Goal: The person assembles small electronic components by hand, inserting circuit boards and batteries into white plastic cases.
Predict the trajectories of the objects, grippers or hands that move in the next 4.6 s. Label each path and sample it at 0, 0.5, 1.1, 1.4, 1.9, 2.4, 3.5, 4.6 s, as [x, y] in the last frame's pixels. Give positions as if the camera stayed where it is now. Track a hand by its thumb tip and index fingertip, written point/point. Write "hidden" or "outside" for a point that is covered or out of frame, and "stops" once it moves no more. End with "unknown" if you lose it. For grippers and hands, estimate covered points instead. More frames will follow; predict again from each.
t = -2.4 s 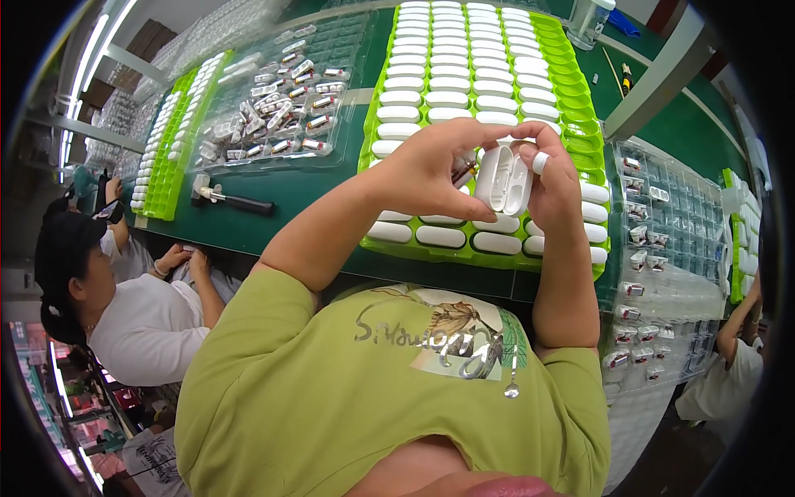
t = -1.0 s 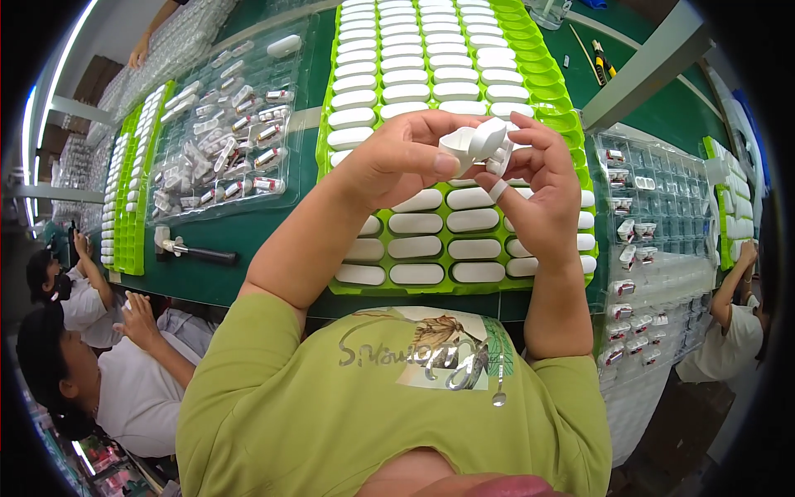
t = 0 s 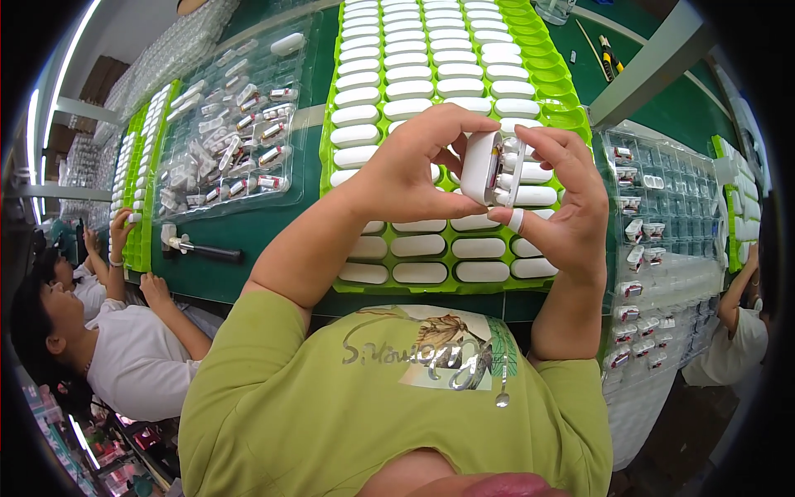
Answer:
white hinged earbud case: [481, 168] [488, 182] [488, 187] [485, 181] [488, 186] [488, 182] [487, 159] hidden
left hand: [480, 204]/[497, 130] [486, 223]/[499, 149] [482, 230]/[497, 150] [484, 225]/[496, 144] [481, 226]/[500, 146] [487, 226]/[496, 149] [488, 194]/[490, 123] unknown
right hand: [499, 211]/[522, 132] [497, 220]/[513, 145] [497, 225]/[513, 145] [497, 223]/[515, 142] [499, 224]/[509, 146] [494, 222]/[507, 146] [500, 189]/[507, 148] unknown

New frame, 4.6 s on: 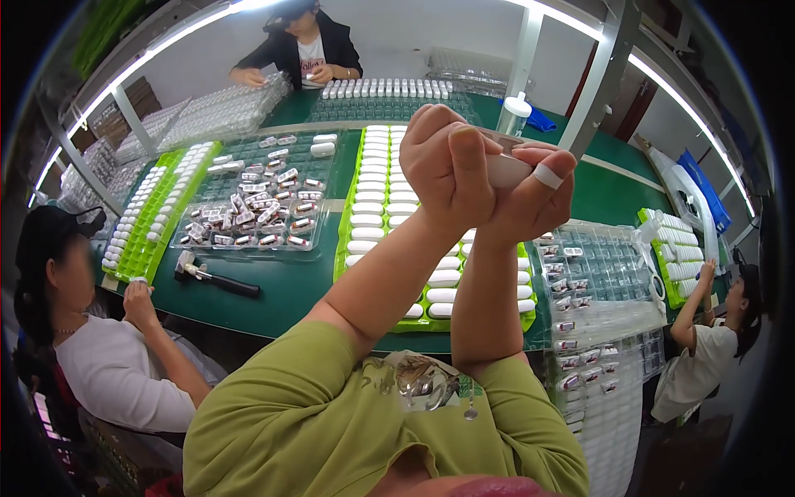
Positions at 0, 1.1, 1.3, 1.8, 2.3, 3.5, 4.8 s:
white hinged earbud case: [507, 170] [438, 228] [432, 267] [447, 304] [510, 246] stops
white hinged earbud case: [323, 149] [323, 149] [323, 149] [323, 149] [323, 149] [320, 142] [465, 290]
left hand: [463, 125]/[489, 144] [436, 248]/[419, 190] [424, 282]/[420, 225] [439, 314]/[442, 265] [440, 319]/[447, 295] [315, 156]/[311, 153] [444, 324]/[467, 277]
right hand: [560, 150]/[522, 163] [466, 228]/[460, 207] [451, 246]/[436, 246] [451, 313]/[455, 292] [526, 254]/[519, 242] [435, 270]/[432, 268] [547, 259]/[546, 257]

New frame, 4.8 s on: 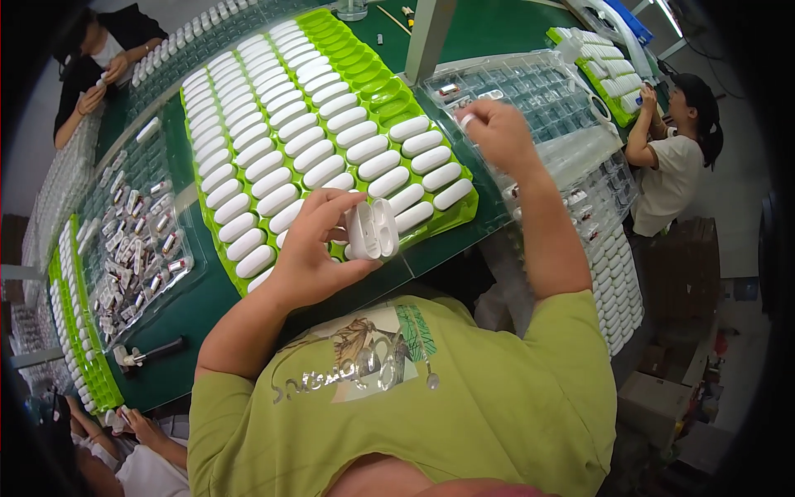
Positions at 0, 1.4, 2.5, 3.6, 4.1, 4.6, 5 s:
white hinged earbud case: [370, 230] [298, 188] [296, 182] [308, 197] stops
white insert with battery and circuit board: [489, 98] [356, 139] [311, 174] [321, 193] stops
left hand: [372, 265]/[368, 197] [336, 226]/[338, 157] [344, 220]/[320, 159] [350, 236]/[335, 175] [357, 236]/[333, 172] [352, 239]/[330, 175] [350, 236]/[330, 172]
right hand: [463, 119]/[461, 116] [373, 158]/[374, 125] [358, 208]/[336, 150] [367, 225]/[340, 173] [358, 228]/[337, 170] stops

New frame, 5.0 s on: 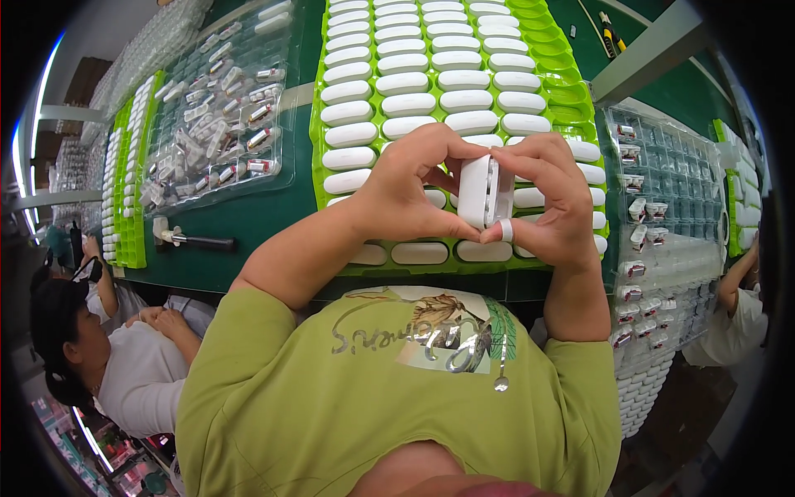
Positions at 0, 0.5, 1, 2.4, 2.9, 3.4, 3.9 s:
right hand: [488, 228]/[497, 158] [492, 229]/[499, 161] [493, 238]/[497, 164] [489, 227]/[503, 159] [489, 234]/[500, 159] [489, 235]/[503, 167] [505, 226]/[531, 157]

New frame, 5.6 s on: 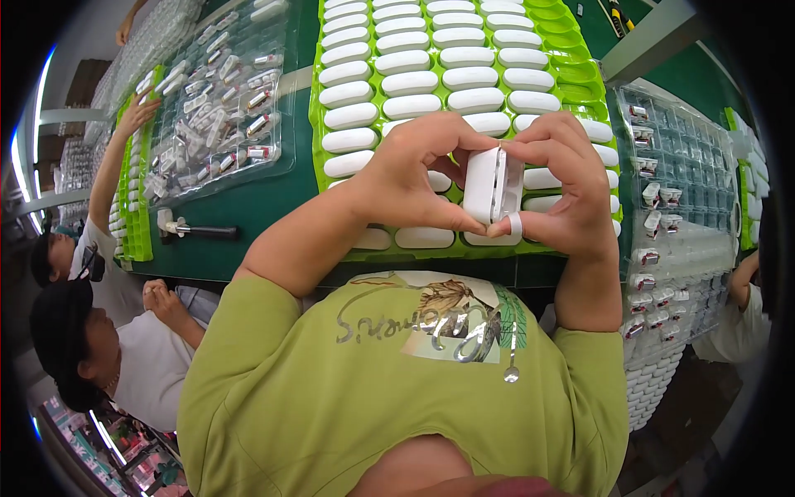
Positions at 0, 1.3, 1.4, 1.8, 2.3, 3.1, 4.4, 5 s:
white hinged earbud case: [486, 185] [485, 184] [484, 181] [482, 188] [487, 171] [483, 147] [479, 142] [461, 109]
white insert with battery and circuit board: [501, 185] [503, 185] [501, 182] [499, 189] [500, 173] [577, 135] [578, 134] [581, 128]
left hand: [481, 229]/[493, 150] [477, 231]/[493, 151] [479, 227]/[490, 146] [480, 233]/[493, 150] [481, 217]/[494, 132] [476, 200]/[481, 113] [470, 183]/[474, 111] [469, 151]/[451, 76]
right hand: [498, 220]/[514, 155] [504, 228]/[512, 154] [502, 225]/[510, 151] [499, 227]/[507, 157] [496, 209]/[507, 138] [616, 154]/[554, 96] [637, 151]/[544, 101] [640, 145]/[550, 97]

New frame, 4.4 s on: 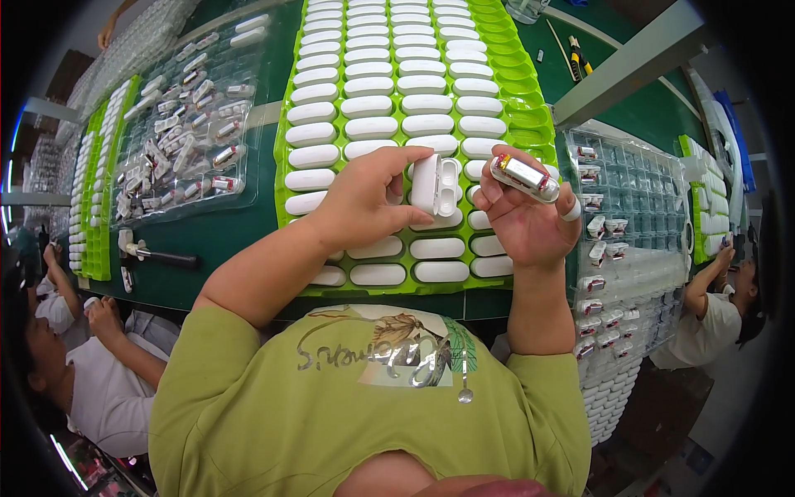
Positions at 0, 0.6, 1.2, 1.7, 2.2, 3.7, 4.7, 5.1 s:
white hinged earbud case: [434, 186] [420, 155] [414, 158] stops
white insert with battery and circuit board: [525, 178] [529, 172] [518, 178] [480, 198] [427, 199] [442, 300] [440, 210] [438, 196]
left hand: [422, 223]/[430, 156] [423, 193]/[412, 122] [408, 190]/[409, 150] [436, 225]/[443, 163] [431, 215]/[433, 194] [423, 305]/[430, 292] [441, 228]/[447, 209] [436, 192]/[446, 194]
right hand: [581, 191]/[496, 147] [584, 184]/[502, 143] [574, 187]/[491, 149] [525, 198]/[460, 170] [457, 214]/[452, 185] [594, 174]/[470, 125] [508, 223]/[478, 159] [463, 220]/[455, 189]

